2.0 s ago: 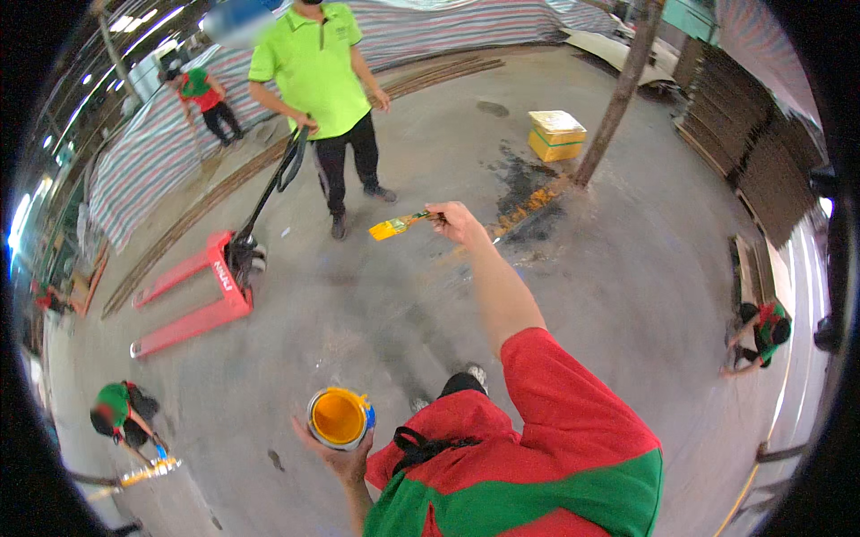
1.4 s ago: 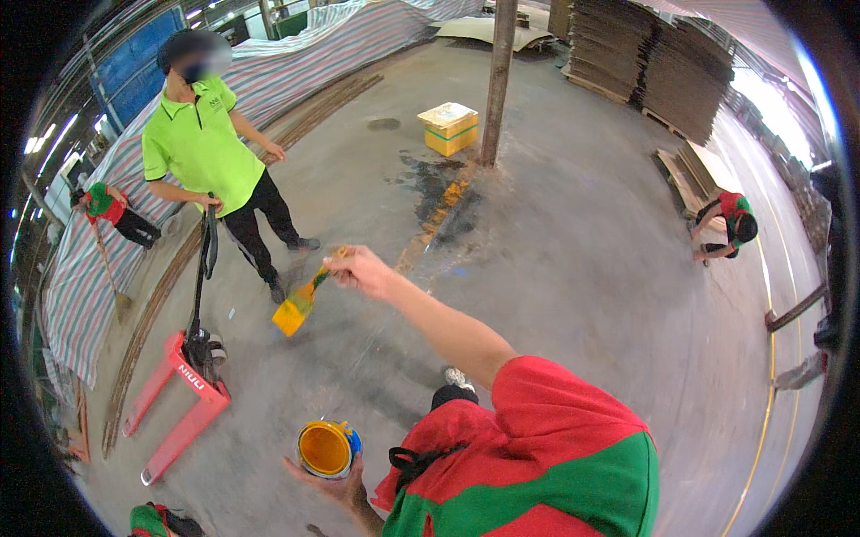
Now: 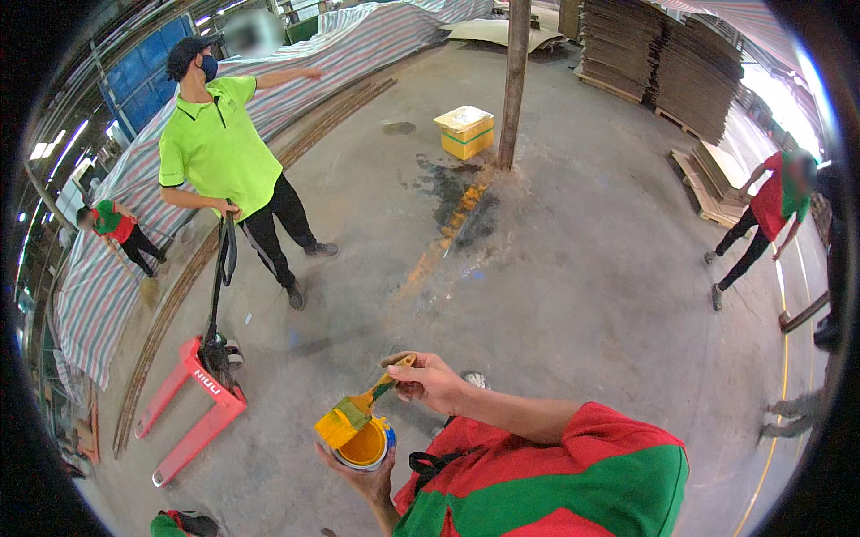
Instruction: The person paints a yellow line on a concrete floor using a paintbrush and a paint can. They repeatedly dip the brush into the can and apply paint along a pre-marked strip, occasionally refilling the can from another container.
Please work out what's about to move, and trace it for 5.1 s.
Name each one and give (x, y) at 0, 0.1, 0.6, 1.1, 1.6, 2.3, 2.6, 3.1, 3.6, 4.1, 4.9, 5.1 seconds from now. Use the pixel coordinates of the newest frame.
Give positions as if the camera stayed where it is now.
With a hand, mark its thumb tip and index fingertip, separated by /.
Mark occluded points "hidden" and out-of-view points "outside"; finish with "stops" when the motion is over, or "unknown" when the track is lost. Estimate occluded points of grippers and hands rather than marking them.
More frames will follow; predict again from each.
small blue can of yellow paint: (364, 446) (366, 443) (370, 446) (374, 455) (361, 481) outside outside outside outside hidden outside outside
wooden-handled paintbrush: (363, 401) (365, 399) (373, 402) (379, 417) (360, 450) outside outside hidden outside hidden hidden hidden
left hand: (393, 449)/(314, 440) (394, 449)/(315, 438) (398, 451)/(320, 441) (402, 461)/(325, 450) (390, 486)/(310, 479) outside outside outside outside unknown
right hand: (391, 367)/(383, 365) (394, 366)/(386, 363) (400, 368)/(393, 368) (410, 381)/(403, 380) (386, 413)/(381, 412) outside outside outside outside unknown

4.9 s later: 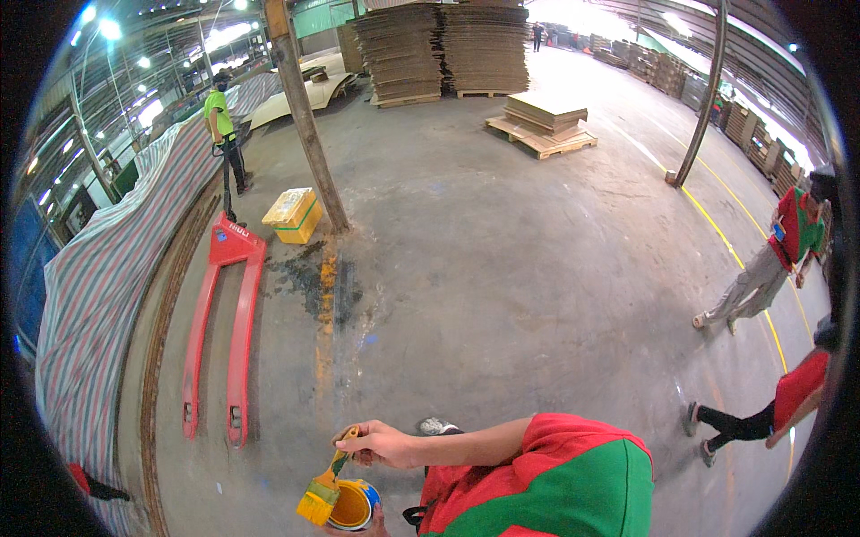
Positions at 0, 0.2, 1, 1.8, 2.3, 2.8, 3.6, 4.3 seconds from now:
small blue can of yellow paint: (353, 506) (354, 509) (357, 515) (365, 524) (368, 526) (373, 534) (468, 428) (617, 256)
wooden-handled paintbrush: (329, 478) (329, 480) (335, 488) (342, 502) (345, 506) (350, 514) (493, 378) (640, 209)
left hand: (371, 500)/(312, 516) (373, 501)/(316, 517) (375, 511)/(319, 526) (380, 517)/(329, 534) (393, 529)/(327, 534) (401, 534)/outside (496, 441)/(418, 415) (630, 280)/(591, 232)
right hand: (337, 443)/(334, 446) (338, 446)/(336, 450) (343, 455)/(342, 460) (347, 469)/(344, 472) (353, 470)/(356, 475) (358, 478)/(360, 481) (527, 348)/(515, 350) (664, 200)/(657, 199)

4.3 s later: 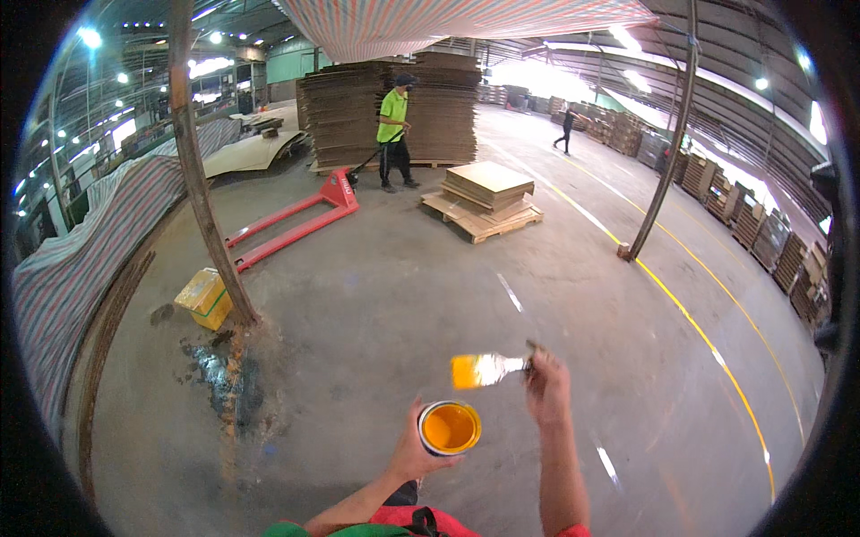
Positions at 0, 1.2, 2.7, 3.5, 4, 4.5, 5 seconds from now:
small blue can of yellow paint: (449, 428) (437, 346) (467, 362) (468, 372) (435, 376) (451, 343) (549, 304)
wooden-handled paintbrush: (497, 367) (483, 173) (516, 348) (500, 337) (402, 256) (514, 300) (612, 289)
left hand: (464, 457)/(418, 396) (455, 369)/(408, 326) (480, 389)/(445, 337) (482, 397)/(443, 348) (453, 394)/(398, 357) (447, 366)/(437, 301) (538, 320)/(571, 257)
right hand: (537, 353)/(530, 350) (499, 147)/(499, 151) (549, 332)/(550, 329) (527, 311)/(527, 305) (426, 222)/(422, 215) (547, 294)/(544, 295) (646, 312)/(648, 318)

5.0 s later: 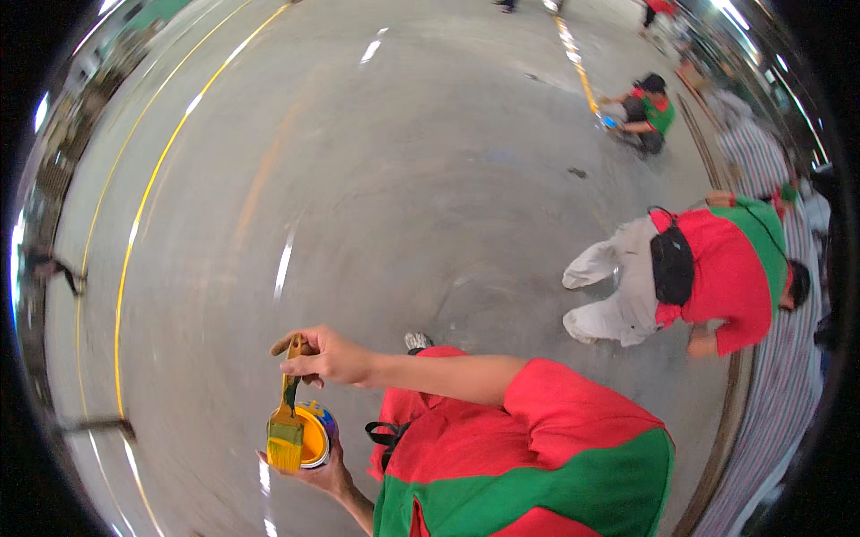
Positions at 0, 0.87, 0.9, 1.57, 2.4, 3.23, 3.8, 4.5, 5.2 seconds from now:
small blue can of yellow paint: (310, 435) (304, 411) (295, 409) outside outside hidden hidden outside outside
wooden-handled paintbrush: (288, 409) (294, 499) (277, 500) outside hidden hidden hidden outside outside
left hand: (329, 431)/(260, 449) (308, 457)/(262, 344) (299, 458)/(262, 337) outside outside unknown
right hand: (283, 368)/(274, 358) (284, 507)/(304, 495) (259, 500)/(279, 489) outside unknown

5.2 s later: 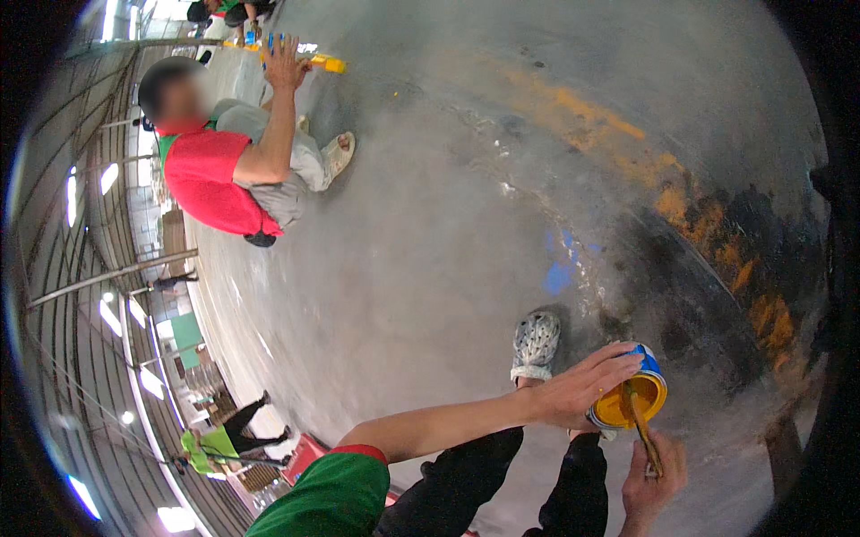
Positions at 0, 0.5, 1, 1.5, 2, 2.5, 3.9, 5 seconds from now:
small blue can of yellow paint: (628, 389) (394, 461) (147, 334) (131, 243) (161, 183) (189, 112) (241, 61) (251, 55)
wooden-handled paintbrush: (641, 427) outside (111, 335) (108, 237) (145, 176) (177, 113) (226, 72) (232, 68)
left hand: (604, 429)/(638, 367) (409, 511)/(356, 412) (150, 368)/(150, 319) (136, 254)/(126, 243) (162, 194)/(158, 178) (186, 127)/(187, 101) (245, 72)/(239, 44) (252, 70)/(253, 36)
right hand: (640, 446)/(650, 434) outside (109, 350)/(106, 340) (106, 241)/(105, 235) (143, 182)/(144, 175) (173, 119)/(175, 113) (224, 80)/(223, 75) (232, 76)/(229, 69)

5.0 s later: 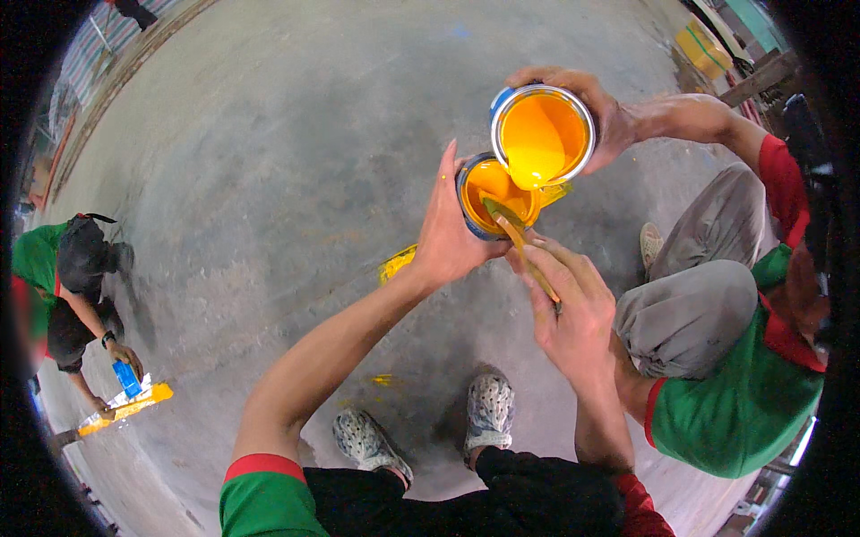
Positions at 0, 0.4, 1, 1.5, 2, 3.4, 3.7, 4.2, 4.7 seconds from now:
small blue can of yellow paint: (496, 197) (500, 197) (496, 199) (492, 197) (491, 199) (487, 198) (489, 198) (349, 314) (308, 366)
wooden-handled paintbrush: (520, 244) (519, 246) (518, 250) (548, 227) (546, 216) (527, 242) (532, 245) (358, 312) (286, 376)
left hand: (514, 246)/(450, 142) (514, 245)/(452, 140) (511, 247)/(447, 143) (509, 238)/(445, 138) (503, 241)/(444, 142) (504, 245)/(439, 144) (506, 246)/(442, 141) (380, 357)/(291, 272) (348, 389)/(263, 354)
right hand: (530, 279)/(533, 247) (533, 278)/(531, 251) (525, 286)/(524, 257) (568, 254)/(576, 232) (580, 228)/(575, 221) (544, 275)/(551, 246) (547, 275)/(553, 247) (382, 318)/(370, 302) (301, 380)/(287, 370)

